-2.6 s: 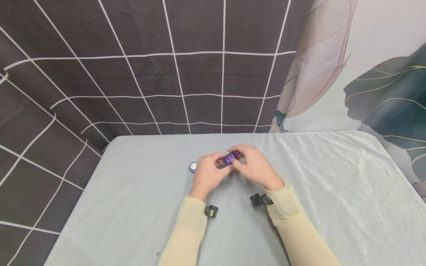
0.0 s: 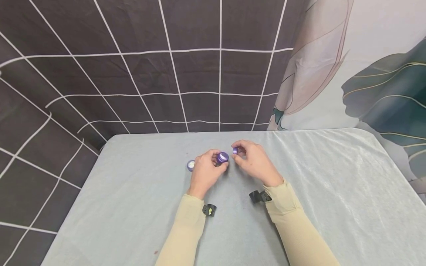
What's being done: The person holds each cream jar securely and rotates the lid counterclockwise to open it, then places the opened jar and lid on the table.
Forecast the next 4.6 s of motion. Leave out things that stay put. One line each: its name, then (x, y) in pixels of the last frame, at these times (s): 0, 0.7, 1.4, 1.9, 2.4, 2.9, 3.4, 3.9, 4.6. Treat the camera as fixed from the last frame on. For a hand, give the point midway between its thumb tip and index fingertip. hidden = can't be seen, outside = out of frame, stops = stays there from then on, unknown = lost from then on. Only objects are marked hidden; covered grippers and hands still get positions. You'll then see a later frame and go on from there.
purple jar lid: (236, 151) (236, 156) (235, 161) stops
right hand: (235, 151) (236, 155) (236, 160) (236, 162) stops

